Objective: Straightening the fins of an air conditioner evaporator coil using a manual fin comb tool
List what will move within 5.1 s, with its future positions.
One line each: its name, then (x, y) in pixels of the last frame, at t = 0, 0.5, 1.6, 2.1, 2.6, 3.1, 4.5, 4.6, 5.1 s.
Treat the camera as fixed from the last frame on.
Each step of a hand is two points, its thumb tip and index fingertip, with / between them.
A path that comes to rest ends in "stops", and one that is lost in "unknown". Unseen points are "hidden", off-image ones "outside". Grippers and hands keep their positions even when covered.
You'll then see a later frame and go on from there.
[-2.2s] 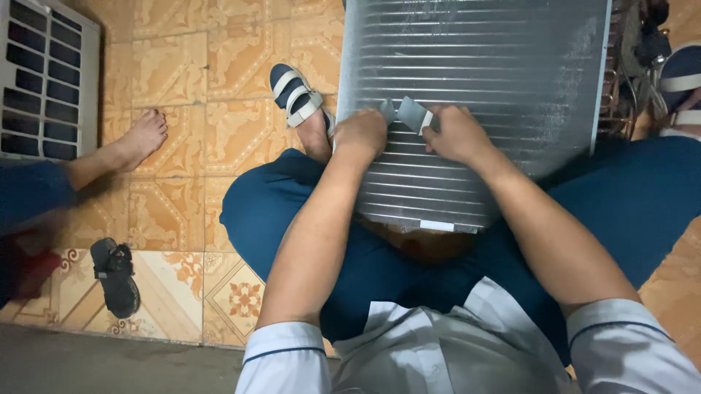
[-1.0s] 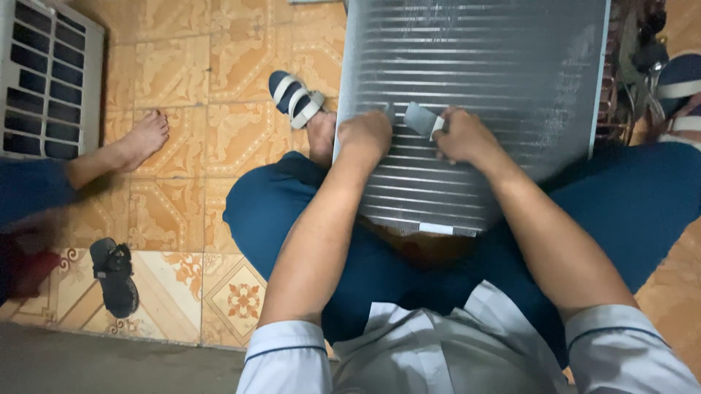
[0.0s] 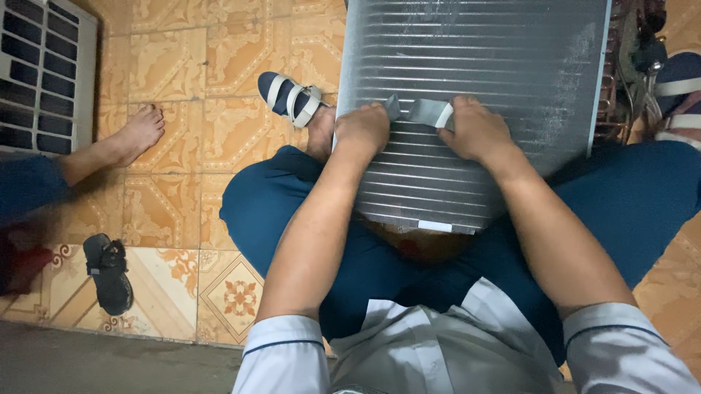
gray metal fin tool with white band: (436, 114) (431, 122) (431, 112) (431, 112) (429, 124) (423, 131) stops
right hand: (442, 130)/(457, 113) (436, 143)/(446, 118) (437, 130)/(434, 119) (446, 113)/(453, 112) (435, 129)/(439, 125) (429, 137)/(428, 123) (426, 135)/(424, 122) (425, 135)/(424, 124) (424, 135)/(424, 129)

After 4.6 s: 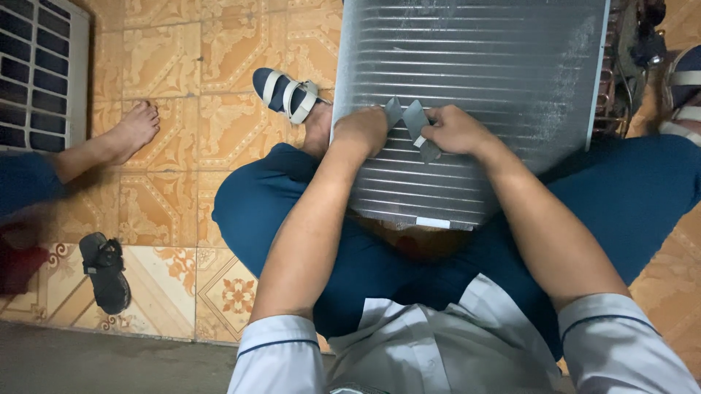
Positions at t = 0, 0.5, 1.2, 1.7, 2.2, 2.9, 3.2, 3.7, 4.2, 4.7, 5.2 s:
gray metal fin tool with white band: (419, 129) (419, 130) (425, 121) (423, 125) (422, 124) (422, 124) (422, 124) (421, 125) (424, 114) stops
plain gray metal fin tool: (392, 111) (394, 113) (390, 105) (396, 107) (397, 106) (398, 105) (398, 105) (399, 104) (393, 95) (384, 102) (385, 107)
left hand: (375, 125)/(374, 124) (379, 129)/(377, 128) (372, 122)/(371, 116) (379, 123)/(377, 117) (380, 121)/(381, 116) (382, 124)/(381, 117) (383, 124)/(379, 117) (386, 126)/(382, 120) (375, 117)/(375, 110) (368, 120)/(369, 118) (372, 123)/(370, 119)
right hand: (424, 133)/(422, 122) (422, 133)/(422, 128) (429, 125)/(426, 123) (425, 127)/(426, 121) (424, 128)/(424, 123) (426, 127)/(425, 124) (425, 129)/(425, 123) (427, 127)/(425, 121) (430, 121)/(420, 104) (432, 120)/(428, 108) (424, 124)/(429, 114)

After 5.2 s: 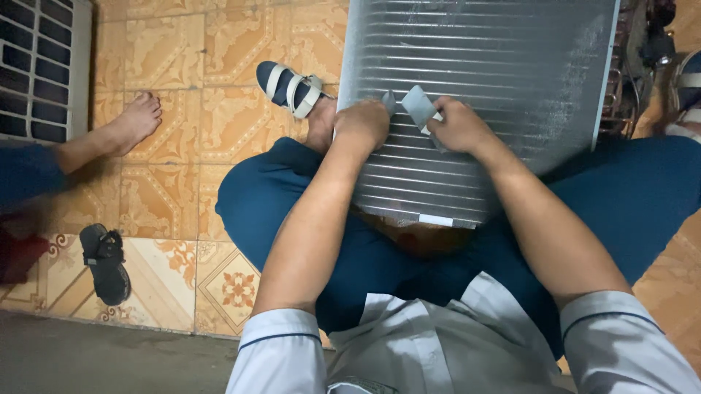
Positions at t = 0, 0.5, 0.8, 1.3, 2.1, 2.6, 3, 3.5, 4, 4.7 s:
gray metal fin tool with white band: (424, 114) (427, 92) (427, 88) (428, 96) (426, 119) (425, 130) (421, 126) stops
right hand: (428, 120)/(433, 111) (432, 99)/(429, 86) (434, 91)/(429, 88) (429, 102)/(438, 89) (429, 121)/(435, 126) (427, 127)/(431, 132) (422, 123)/(429, 137) stops

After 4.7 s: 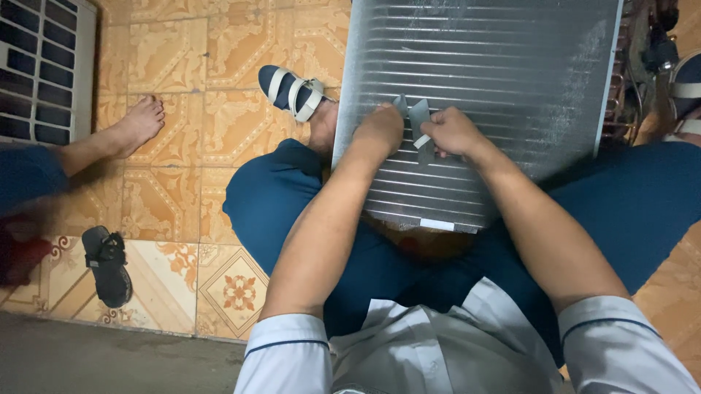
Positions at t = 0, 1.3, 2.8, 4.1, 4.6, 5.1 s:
gray metal fin tool with white band: (421, 131) (419, 129) (429, 119) (418, 128) stops
left hand: (389, 125)/(385, 118) (395, 143)/(386, 125) (379, 142)/(375, 115) stops
right hand: (421, 126)/(429, 140) (422, 125)/(428, 139) (425, 114)/(423, 118) (419, 123)/(426, 138) stops

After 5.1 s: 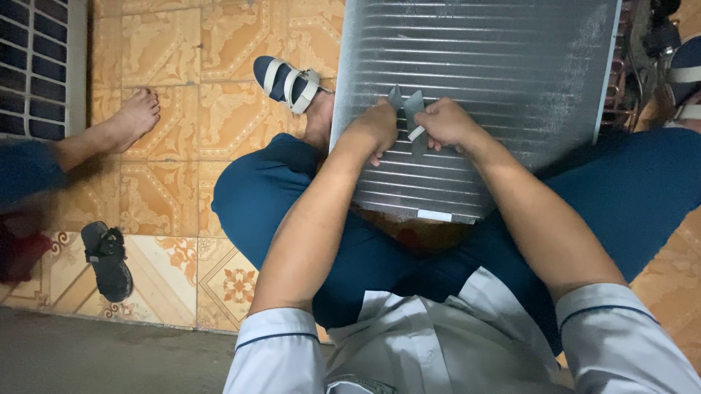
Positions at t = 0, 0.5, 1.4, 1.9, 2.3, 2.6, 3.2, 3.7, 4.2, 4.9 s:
plain gray metal fin tool: (395, 98) (397, 98) (398, 98) (397, 98) (396, 98) (395, 98) (398, 98) (400, 101) (386, 80) (398, 91)
left hand: (383, 134)/(378, 114) (383, 134)/(378, 118) (388, 136)/(383, 120) (386, 135)/(379, 114) (385, 135)/(379, 110) (383, 133)/(379, 111) (388, 135)/(381, 104) (387, 136)/(385, 106) (375, 127)/(374, 90) (383, 118)/(380, 102)
right hand: (416, 118)/(423, 133) (417, 119)/(424, 133) (413, 121)/(417, 136) (415, 119)/(419, 136) (416, 119)/(419, 136) (414, 121)/(421, 137) (412, 119)/(417, 136) (413, 123)/(418, 138) (424, 106)/(425, 121) (422, 112)/(421, 121)

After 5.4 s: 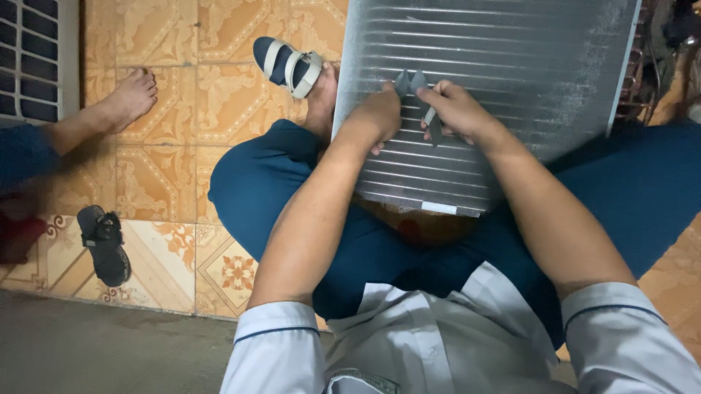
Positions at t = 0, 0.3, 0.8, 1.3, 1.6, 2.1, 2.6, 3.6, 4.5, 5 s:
plain gray metal fin tool: (402, 84) (402, 83) (404, 83) (403, 83) (403, 83) (405, 85) (406, 88) (409, 99) stops
left hand: (385, 120)/(384, 98) (386, 118)/(383, 95) (391, 118)/(386, 93) (394, 121)/(387, 100) (394, 123)/(387, 100) (397, 129)/(390, 106) (394, 129)/(391, 92) (407, 131)/(395, 130) (412, 122)/(406, 131) (404, 122)/(400, 120)
right hand: (420, 91)/(428, 105) (425, 86)/(428, 104) (428, 86)/(428, 103) (427, 86)/(425, 100) (425, 83)/(421, 90) (424, 84)/(422, 91) (433, 83)/(425, 84) (425, 87)/(423, 91) (419, 93)/(421, 93) (426, 80)/(420, 80)

